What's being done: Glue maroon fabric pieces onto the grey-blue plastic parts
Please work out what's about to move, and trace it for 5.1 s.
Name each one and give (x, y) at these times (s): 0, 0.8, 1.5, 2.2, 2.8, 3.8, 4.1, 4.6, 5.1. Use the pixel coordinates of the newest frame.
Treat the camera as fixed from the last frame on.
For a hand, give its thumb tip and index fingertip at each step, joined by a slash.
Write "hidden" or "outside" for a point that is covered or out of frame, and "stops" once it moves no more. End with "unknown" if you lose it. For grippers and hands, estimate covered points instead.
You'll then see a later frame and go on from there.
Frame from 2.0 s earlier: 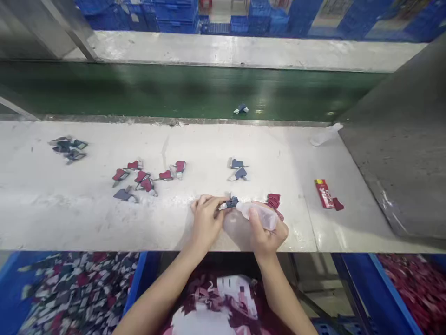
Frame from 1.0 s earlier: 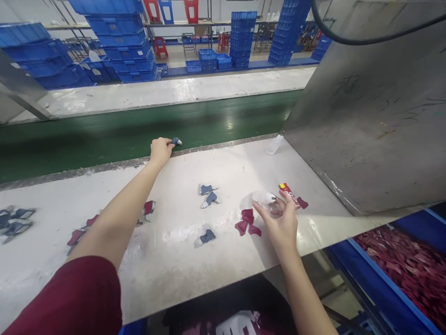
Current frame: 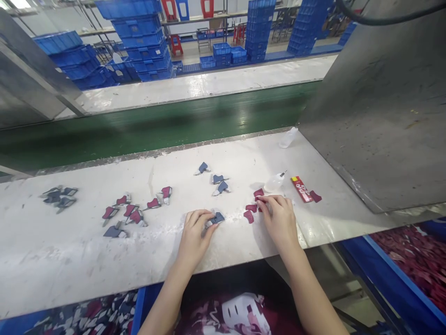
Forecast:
grey-blue plastic part: (216, 219) (216, 217) (226, 215) (229, 218) (233, 222) (230, 222) (232, 233) (230, 230) (224, 226)
maroon fabric piece: (252, 207) (254, 206) (229, 220) (229, 223) (236, 226) (230, 225) (231, 230) (231, 226) (225, 226)
left hand: (215, 223)/(216, 218) (213, 222)/(213, 217) (226, 224)/(224, 215) (227, 226)/(226, 220) (230, 231)/(232, 221) (225, 229)/(230, 221) (230, 235)/(235, 232) (235, 234)/(236, 228) (216, 222)/(222, 227)
right hand: (261, 201)/(257, 198) (250, 208)/(247, 205) (233, 216)/(231, 211) (232, 222)/(233, 222) (237, 220)/(230, 216) (233, 220)/(228, 212) (233, 238)/(231, 230) (238, 227)/(225, 230) (230, 229)/(216, 234)

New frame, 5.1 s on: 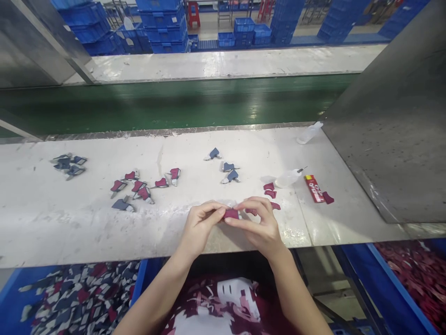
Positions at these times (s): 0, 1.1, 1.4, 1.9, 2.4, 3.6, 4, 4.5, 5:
translucent glue bottle: (289, 179) (297, 210) (263, 217) (251, 214) (258, 216) (245, 214) (290, 207) (297, 195) (297, 195)
grey-blue plastic part: (231, 213) (178, 186) stops
grey-blue plastic part: (231, 176) (223, 195) (224, 207) (224, 207) (225, 207) (223, 207) stops
maroon fabric piece: (231, 214) (178, 185) stops
left hand: (226, 208)/(231, 214) (218, 194)/(222, 196) (227, 210)/(224, 206) (229, 212)/(223, 208) (228, 212)/(223, 207) (226, 212)/(224, 208) (227, 211)/(223, 207) stops
right hand: (238, 217)/(225, 220) (276, 202)/(297, 194) (249, 210)/(256, 204) (241, 209)/(245, 202) (248, 211)/(252, 206) (237, 209)/(239, 203) (276, 199)/(288, 195) (294, 199)/(331, 201) (276, 207)/(269, 199)

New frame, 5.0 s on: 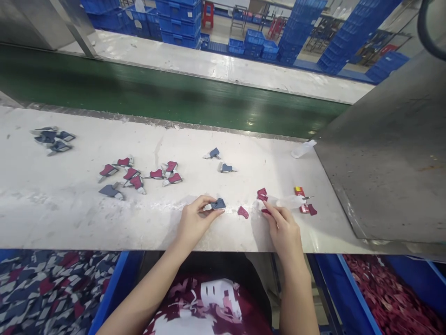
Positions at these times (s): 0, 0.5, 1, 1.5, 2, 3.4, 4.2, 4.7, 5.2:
translucent glue bottle: (291, 202) (291, 202) (291, 202) (291, 202) (291, 202) (291, 202) (291, 202) (291, 202) (292, 217)
grey-blue plastic part: (213, 153) (213, 153) (213, 153) (213, 153) (213, 153) (213, 153) (213, 153) (214, 154) (217, 185)
grey-blue plastic part: (217, 204) (228, 207) (229, 209) (232, 208) (234, 209) (232, 210) (210, 200) (199, 188) (189, 177)
maroon fabric piece: (266, 210) (231, 213) (230, 213) (230, 211) (239, 213) (234, 210) (211, 199) (200, 187) (189, 176)
left hand: (223, 209)/(217, 204) (229, 213)/(227, 204) (232, 216)/(231, 207) (234, 217)/(233, 208) (235, 216)/(235, 204) (226, 215)/(230, 206) (208, 202)/(211, 200) (212, 160)/(214, 150) (208, 184)/(214, 177)
right hand: (267, 212)/(261, 204) (236, 210)/(237, 208) (236, 209)/(238, 209) (237, 211)/(238, 211) (242, 211)/(240, 200) (229, 216)/(236, 202) (225, 214)/(218, 202) (273, 205)/(277, 201) (266, 212)/(291, 208)

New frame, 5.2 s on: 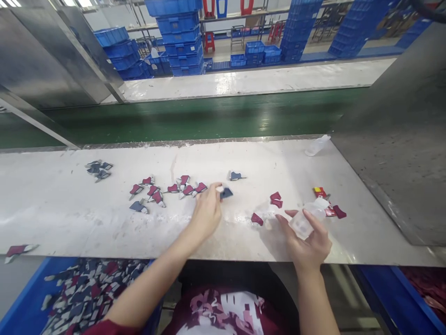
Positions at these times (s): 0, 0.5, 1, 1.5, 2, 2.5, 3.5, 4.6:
translucent glue bottle: (307, 220) (268, 229) (259, 227) (262, 225) (261, 229) (253, 226) (257, 224) (313, 202)
grey-blue plastic part: (224, 193) (230, 214) (231, 213) stops
grey-blue plastic part: hidden hidden hidden (305, 129) (305, 129) (305, 129) (305, 129) (222, 132)
left hand: (217, 193)/(223, 185) (228, 218)/(230, 214) (228, 218)/(231, 215) (229, 218)/(231, 215) (229, 218)/(232, 214) (227, 218)/(232, 214) (229, 219)/(231, 214) (226, 138)/(225, 126)
right hand: (280, 217)/(303, 210) (256, 222)/(261, 214) (248, 221)/(251, 213) (252, 219)/(254, 214) (253, 223)/(252, 219) (246, 220)/(245, 216) (250, 217)/(248, 213) (295, 200)/(332, 193)

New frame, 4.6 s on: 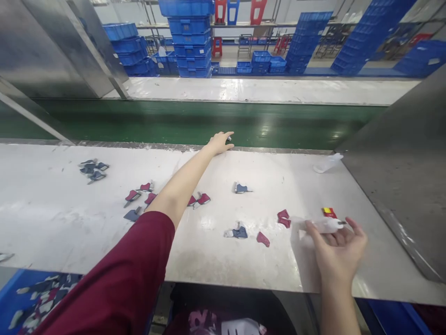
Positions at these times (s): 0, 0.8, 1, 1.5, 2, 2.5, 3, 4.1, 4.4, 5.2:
grey-blue plastic part: (238, 233) (238, 233) (238, 232) (245, 233) (246, 239) (250, 239) (253, 239) (258, 247) (257, 247) (253, 257)
grey-blue plastic part: (229, 140) (238, 175) stops
maroon fabric piece: (284, 221) (288, 222) (292, 221) (251, 241) (248, 247) (252, 249) hidden (268, 253) (265, 253) (251, 253)
left hand: (232, 146)/(232, 134) (237, 185)/(239, 177) (241, 246)/(239, 228) (242, 241)/(243, 232) (245, 251)/(246, 240) (250, 254)/(250, 242) (253, 253)/(251, 243) (262, 258)/(256, 240) (259, 258)/(258, 244) (250, 255)/(256, 253)
right hand: (306, 221)/(345, 217) (285, 221)/(282, 220) (294, 222)/(288, 220) (254, 240)/(258, 238) (252, 245)/(255, 243) (255, 248)/(254, 244) (258, 250)/(256, 246) (279, 248)/(257, 237) (268, 248)/(255, 236) (257, 263)/(256, 256)

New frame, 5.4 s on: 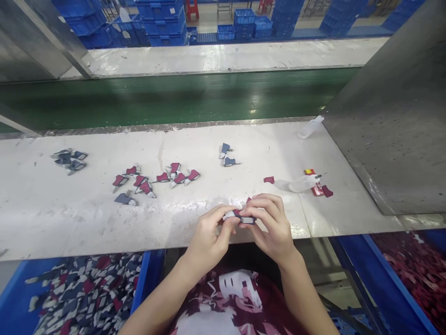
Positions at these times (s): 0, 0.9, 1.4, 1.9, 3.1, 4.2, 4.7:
translucent glue bottle: (303, 183) (303, 183) (303, 183) (303, 183) (316, 202) (257, 203) (259, 203)
grey-blue plastic part: (240, 217) (175, 205) (157, 201) stops
grey-blue plastic part: (229, 161) (229, 161) (229, 161) (229, 161) (235, 191) (226, 195) (227, 195)
maroon fabric piece: (237, 213) (177, 203) (158, 200) stops
left hand: (238, 215)/(243, 214) (170, 203)/(176, 200) (196, 181)/(197, 174) (190, 182)/(194, 175) (226, 192)/(233, 190) (220, 199)/(227, 193) (222, 198)/(227, 193)
right hand: (243, 218)/(239, 214) (231, 212)/(223, 203) (298, 193)/(303, 188) unknown

